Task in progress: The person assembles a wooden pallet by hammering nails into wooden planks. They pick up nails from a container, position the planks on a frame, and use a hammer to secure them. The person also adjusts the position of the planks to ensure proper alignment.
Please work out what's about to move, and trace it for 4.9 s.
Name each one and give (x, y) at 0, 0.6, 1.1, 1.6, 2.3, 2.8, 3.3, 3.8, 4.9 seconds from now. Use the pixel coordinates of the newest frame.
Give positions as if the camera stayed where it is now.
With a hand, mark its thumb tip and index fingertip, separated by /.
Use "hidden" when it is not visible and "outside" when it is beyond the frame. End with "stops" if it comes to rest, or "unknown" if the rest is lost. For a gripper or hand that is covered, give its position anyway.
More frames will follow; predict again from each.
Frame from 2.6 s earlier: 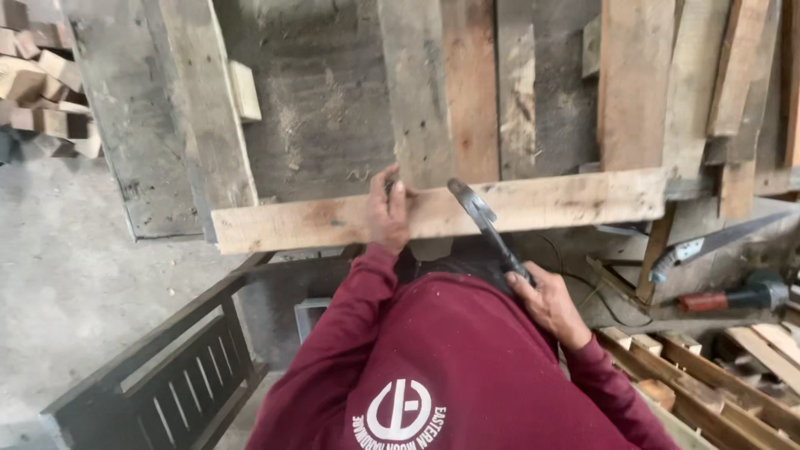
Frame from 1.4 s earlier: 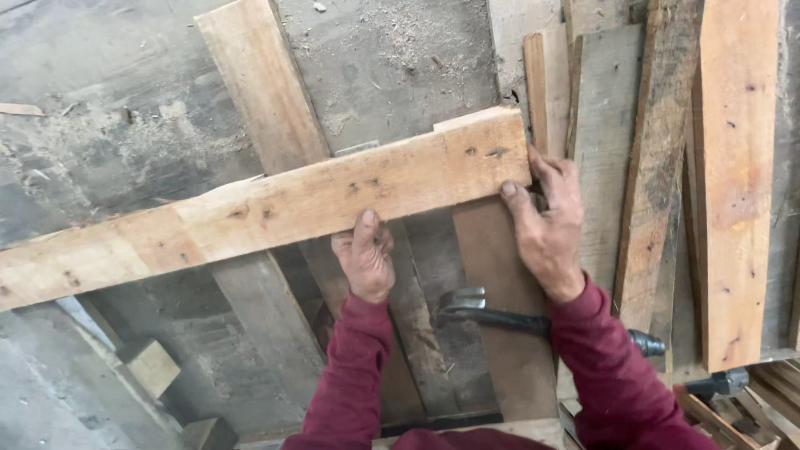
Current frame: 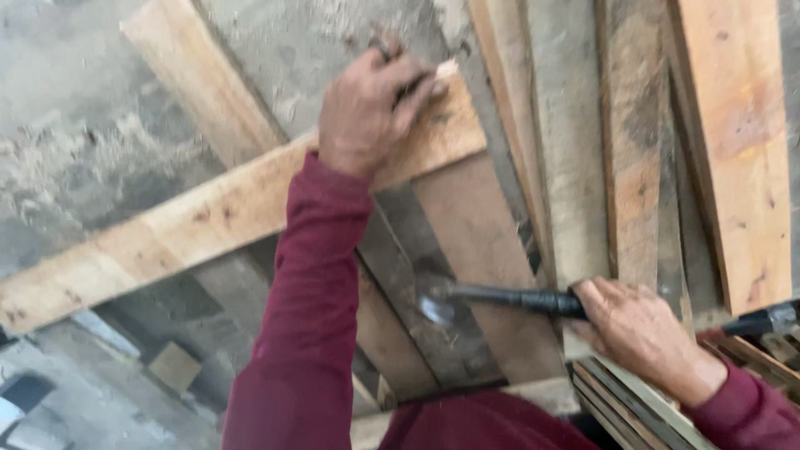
black-handled claw hammer: (525, 300) (427, 280) (421, 256) (490, 254) (494, 273) (491, 243) (490, 242) (519, 222) (531, 198)
knotty light orange plank with a darker band: (238, 210) (258, 180) (256, 187) (242, 207) (234, 220) (240, 222) (250, 226) (258, 178) (258, 178)
handful of nails: (410, 87) hidden hidden (441, 76) (405, 112) (403, 111) (403, 117) (388, 68) (435, 64)
left hand: (439, 82)/(427, 72) (464, 59)/(473, 51) (477, 46)/(463, 42) (468, 75)/(454, 65) (441, 110)/(433, 102) (435, 103)/(426, 99) (436, 107)/(427, 101) (378, 51)/(386, 21) (471, 54)/(468, 45)
right hand: (558, 324)/(574, 288) (491, 279)/(490, 249) (494, 277)/(505, 233) (571, 294)/(586, 257) (529, 329)/(534, 295) (528, 312)/(540, 280) (528, 302)/(546, 267) (527, 284)/(551, 260) (538, 252)/(554, 228)

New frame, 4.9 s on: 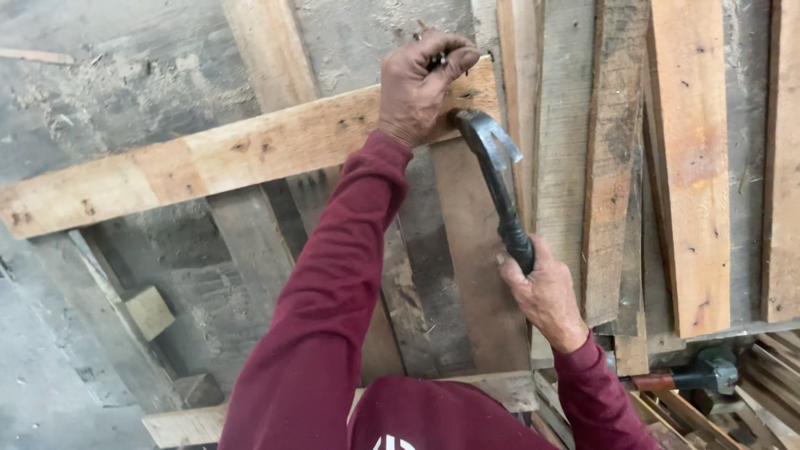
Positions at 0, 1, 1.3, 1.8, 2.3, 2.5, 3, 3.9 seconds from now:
black-handled claw hammer: (502, 200) (540, 151) (607, 235) outside (662, 201) (513, 154) (386, 215) (139, 234)
handful of nails: (438, 61) (458, 79) (395, 46) (382, 52) (383, 50) (378, 36) (288, 209) (53, 284)
left hand: (468, 58)/(467, 51) (472, 83)/(478, 72) (410, 39)/(414, 23) (392, 43)/(393, 30) (391, 44)/(390, 25) (386, 17)/(394, 22) (266, 192)/(266, 178) (31, 277)/(43, 267)
right hand: (504, 257)/(520, 238) (534, 233)/(539, 228) (549, 237)/(542, 221) (527, 205)/(531, 205) (548, 239)/(552, 221) (513, 223)/(517, 229) (389, 280)/(395, 280) (168, 295)/(180, 290)

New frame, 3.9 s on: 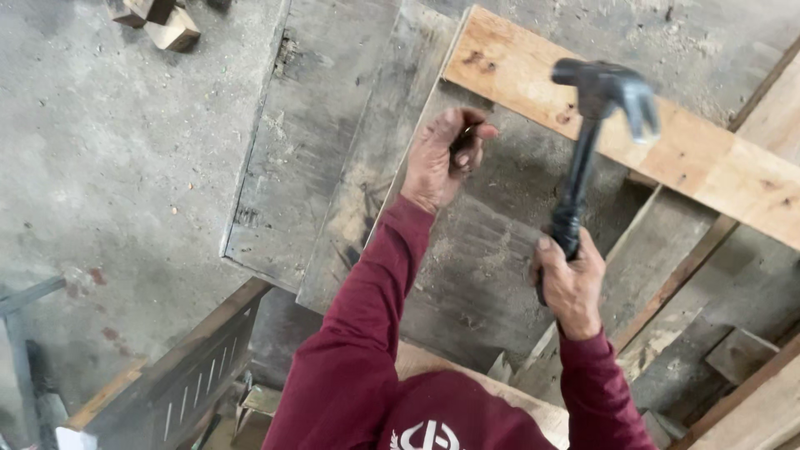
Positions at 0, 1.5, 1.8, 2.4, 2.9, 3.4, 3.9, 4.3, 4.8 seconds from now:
black-handled claw hammer: (581, 169) (561, 97) (574, 104) (540, 41) (531, 46) (543, 35) (564, 129) (503, 204) (524, 144)
knotty light orange plank with a darker band: (681, 150) (687, 133) (653, 117) (653, 117) (653, 117) (653, 117) (648, 128) (647, 125) (648, 136)
handful of nails: (462, 140) (452, 41) (426, 49) (428, 73) (426, 75) (425, 74) (426, 26) (427, 17) (421, 26)
left hand: (457, 115)/(473, 116) (474, 25)/(473, 7) (451, 36)/(442, 13) (448, 55)/(436, 46) (445, 54)/(438, 47) (447, 56)/(438, 46) (448, 10)/(453, 8) (450, 4)/(453, 9) (449, 9)/(454, 15)
right hand: (543, 242)/(547, 242) (539, 172)/(552, 172) (555, 183)/(560, 190) (588, 97)/(621, 101) (582, 98)/(611, 102) (590, 97)/(617, 98) (561, 207)/(561, 193) (548, 226)/(551, 197) (525, 210)/(531, 201)

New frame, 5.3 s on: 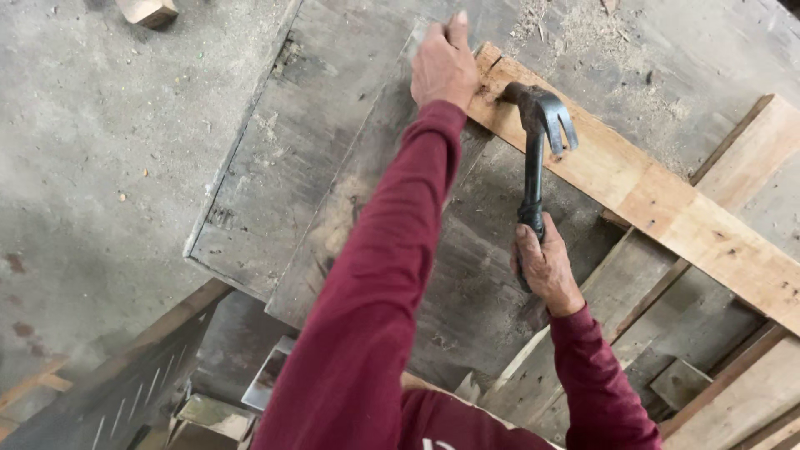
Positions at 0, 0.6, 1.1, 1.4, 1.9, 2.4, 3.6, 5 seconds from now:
black-handled claw hammer: (534, 175) (588, 131) (578, 135) (788, 237) (659, 200) (673, 304) (661, 307) outside
handful of nails: hidden hidden hidden hidden (435, 69) (545, 210) (640, 258) (727, 170)
left hand: (459, 10)/(454, 32) (447, 16)/(443, 33) (444, 11)/(442, 33) (442, 10)/(442, 29) (409, 27)/(435, 41) (544, 180)/(559, 171) (663, 249)/(666, 247) (739, 175)/(745, 165)
right hand: (521, 222)/(521, 226) (579, 190)/(563, 193) (577, 202)/(566, 202) (698, 264)/(678, 224) (584, 234)/(580, 219) (638, 344)/(630, 341) (661, 363)/(650, 353) (799, 393)/(776, 371)

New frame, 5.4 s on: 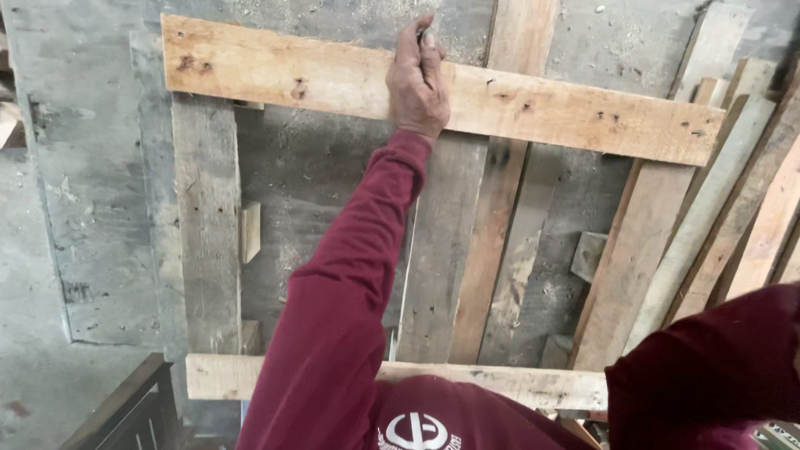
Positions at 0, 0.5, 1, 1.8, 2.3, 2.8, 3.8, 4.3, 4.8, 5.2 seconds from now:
black-handled claw hammer: (611, 212) (627, 200) (502, 320) (455, 410) (436, 412) (469, 420) (335, 435) (294, 384) hidden hidden
wooden pallet frame: (440, 244) (440, 244) (440, 244) (420, 300) (409, 295) (413, 269) hidden hidden hidden (323, 133)
handful of nails: (421, 40) (411, 35) (398, 331) hidden hidden hidden hidden hidden hidden hidden
left hand: (427, 42)/(427, 22) (427, 24)/(429, 29) (385, 322)/(396, 324) (376, 411)/(374, 401) (376, 415)/(368, 401) (392, 393)/(385, 385) (293, 424)/(308, 423) (273, 406)/(276, 396) (284, 426)/(287, 420) (480, 445)/(481, 434)
right hand: (669, 286)/(642, 271) (565, 261)/(557, 249) (513, 368)/(518, 357) (487, 433)/(497, 419) (472, 435)/(482, 419) (502, 434)/(511, 417) outside/(364, 435) (320, 409)/(313, 389) (291, 417)/(287, 406) (467, 436)/(465, 425)

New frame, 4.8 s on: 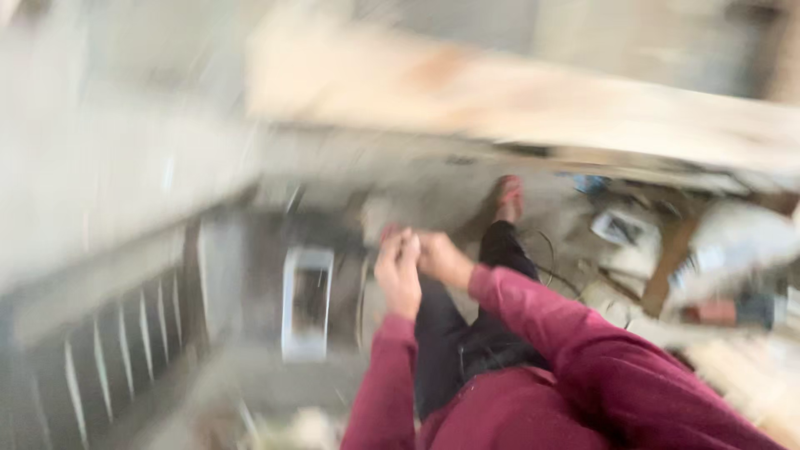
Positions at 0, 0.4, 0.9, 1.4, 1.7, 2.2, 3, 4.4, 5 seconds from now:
left hand: (415, 240)/(414, 240) (740, 142)/(738, 130) outside outside outside outside outside outside outside
right hand: (409, 250)/(402, 239) (706, 152)/(703, 137) outside outside outside outside outside outside outside

